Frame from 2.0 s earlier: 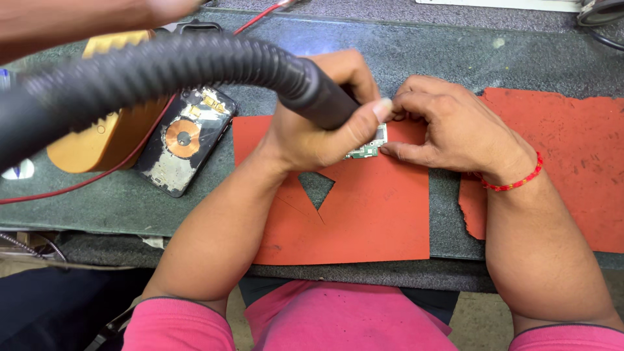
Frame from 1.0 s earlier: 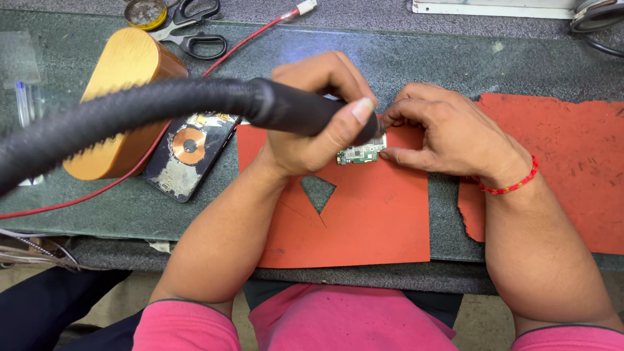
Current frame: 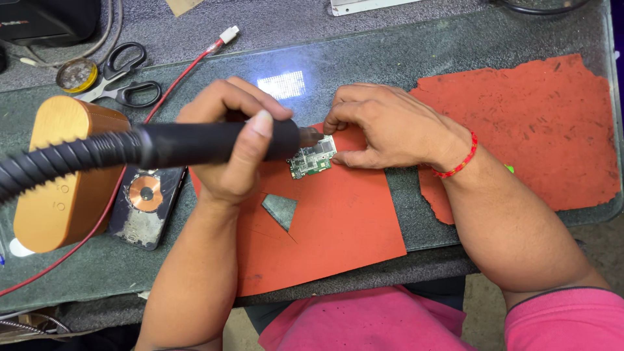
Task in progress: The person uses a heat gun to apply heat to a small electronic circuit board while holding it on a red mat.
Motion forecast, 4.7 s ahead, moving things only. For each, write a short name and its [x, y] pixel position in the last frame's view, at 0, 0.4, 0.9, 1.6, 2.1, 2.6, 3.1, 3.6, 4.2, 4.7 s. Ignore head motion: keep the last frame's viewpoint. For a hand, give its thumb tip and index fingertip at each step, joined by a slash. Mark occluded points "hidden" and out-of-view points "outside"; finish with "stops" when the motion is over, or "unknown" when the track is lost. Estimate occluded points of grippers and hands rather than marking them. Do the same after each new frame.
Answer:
black heat gun with ribbed hose: [222, 142] [237, 141] [235, 147] [251, 147] [240, 142] [245, 146] [248, 143] [254, 146] [247, 142] [241, 138]
left hand: [270, 120]/[266, 122] [283, 125]/[277, 133] [287, 127]/[280, 130] [299, 134]/[289, 139] [292, 126]/[283, 135] [296, 127]/[286, 136] [295, 125]/[284, 133] [301, 130]/[290, 137] [297, 126]/[285, 134] [291, 123]/[282, 132]

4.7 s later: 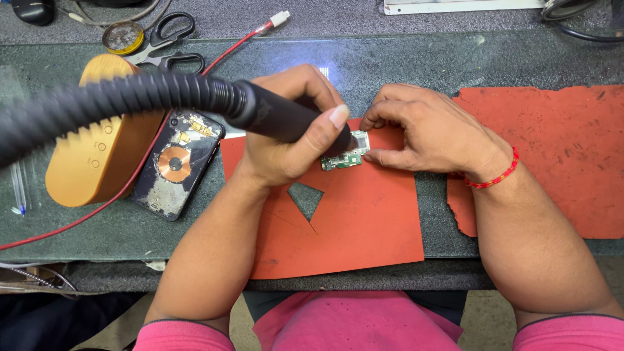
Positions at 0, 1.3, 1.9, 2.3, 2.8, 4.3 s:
black heat gun with ribbed hose: [291, 120] [292, 122] [291, 119] [293, 129] [296, 187] [266, 201]
small green circuit board: [345, 151] [345, 152] [345, 153] [345, 155] [357, 166] [357, 187]
left hand: [344, 111]/[331, 120] [345, 114]/[331, 119] [346, 110]/[330, 120] [346, 115]/[329, 122] [321, 167]/[327, 167] [282, 190]/[291, 179]
right hand: [370, 157]/[369, 129] [369, 158]/[368, 130] [368, 159]/[368, 131] [369, 160]/[368, 133] [379, 175]/[377, 149] [380, 194]/[382, 167]

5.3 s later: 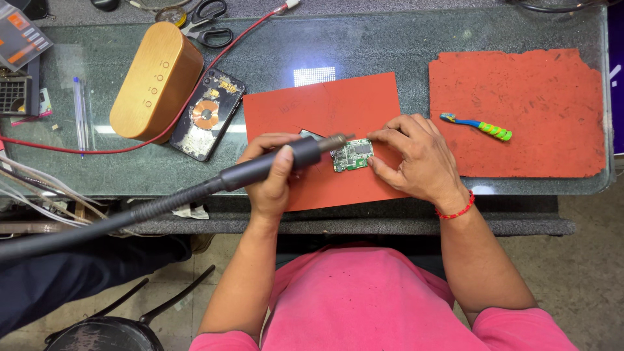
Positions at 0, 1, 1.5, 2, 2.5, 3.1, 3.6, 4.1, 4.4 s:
black heat gun with ribbed hose: [278, 162] [276, 166] [279, 162] [290, 167] [291, 170] [281, 170] [292, 175] [273, 167] [287, 170]
left hand: [292, 152]/[294, 145] [288, 155]/[291, 150] [296, 155]/[296, 148] [307, 158]/[305, 148] [301, 160]/[300, 150] [296, 161]/[296, 151] [305, 163]/[303, 154] [287, 156]/[289, 150] [301, 162]/[299, 152]

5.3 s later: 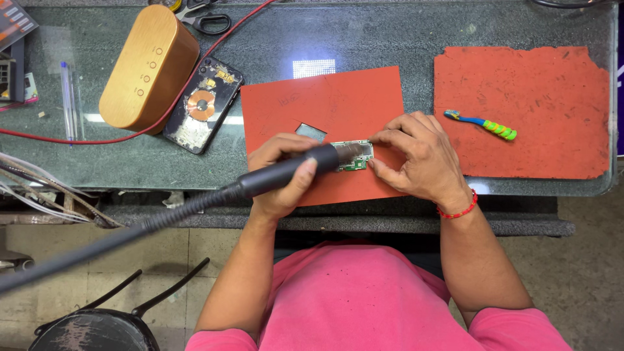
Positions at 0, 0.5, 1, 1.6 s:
black heat gun with ribbed hose: [296, 168] [280, 160] [284, 162] [291, 164]
left hand: [311, 160]/[308, 147] [297, 153]/[295, 143] [299, 152]/[298, 142] [310, 158]/[307, 145]

